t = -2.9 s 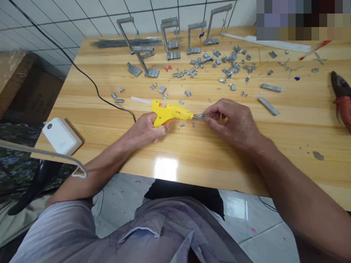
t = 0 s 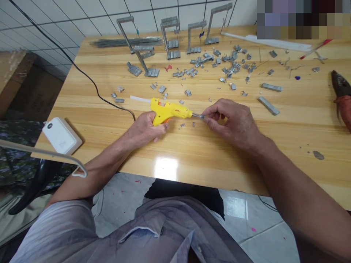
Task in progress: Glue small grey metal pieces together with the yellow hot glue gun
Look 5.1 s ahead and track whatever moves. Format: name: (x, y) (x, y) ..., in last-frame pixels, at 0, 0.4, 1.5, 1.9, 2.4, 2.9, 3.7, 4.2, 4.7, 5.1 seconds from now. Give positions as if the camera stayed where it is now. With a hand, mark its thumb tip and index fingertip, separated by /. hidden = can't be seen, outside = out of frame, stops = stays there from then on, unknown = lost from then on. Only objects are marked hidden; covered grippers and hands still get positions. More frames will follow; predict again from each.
yellow hot glue gun: (167, 110) (167, 110) (167, 111) (167, 111) (167, 111) (167, 111) (167, 111) (148, 90) (84, 42) (104, 72)
left hand: (169, 129)/(163, 129) (169, 129)/(164, 128) (169, 130)/(163, 129) (169, 129)/(164, 129) (169, 130)/(164, 129) (168, 129)/(164, 128) (169, 130)/(164, 129) (157, 103)/(149, 106) (95, 63)/(83, 59) (110, 80)/(99, 79)

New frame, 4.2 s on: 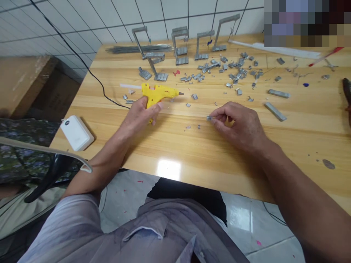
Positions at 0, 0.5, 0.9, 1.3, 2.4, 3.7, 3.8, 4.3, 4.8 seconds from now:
yellow hot glue gun: (157, 94) (103, 50) (117, 76) (119, 81) stops
small grey metal piece: (209, 118) (209, 118) (209, 121) (205, 126) (202, 127) stops
left hand: (165, 106)/(157, 108) (111, 68)/(101, 64) (122, 83)/(112, 81) (139, 80)/(134, 80) (193, 127)/(194, 127) stops
right hand: (213, 119)/(211, 121) (216, 117)/(212, 120) (214, 122)/(211, 123) (211, 127)/(207, 128) (209, 127)/(203, 127) stops

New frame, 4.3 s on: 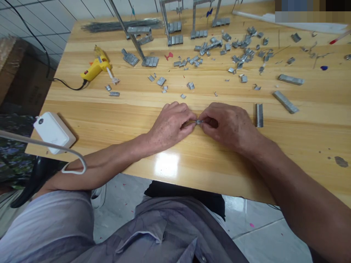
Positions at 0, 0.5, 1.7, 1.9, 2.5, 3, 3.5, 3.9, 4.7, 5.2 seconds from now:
small grey metal piece: (200, 123) (199, 122) (200, 122) (200, 122) (197, 137) (198, 137) (196, 137) (197, 137) (200, 132) (202, 132)
small grey metal piece: (197, 123) (197, 122) (197, 122) (198, 123) (194, 137) (194, 137) (193, 137) (194, 137) (195, 132) (197, 132)
left hand: (191, 122)/(193, 123) (192, 121)/(193, 123) (190, 122)/(193, 122) (191, 122)/(192, 122) (188, 135)/(189, 138) (189, 135)/(190, 135) (187, 134)/(189, 138) (188, 137)/(189, 137) (192, 133)/(194, 132) (194, 134)/(193, 131)
right hand: (207, 122)/(201, 124) (207, 122)/(201, 124) (207, 123)/(202, 124) (208, 123)/(202, 124) (204, 135)/(199, 137) (206, 139)/(203, 135) (203, 136)/(199, 137) (201, 137)/(197, 135) (199, 135)/(195, 129) (202, 133)/(196, 132)

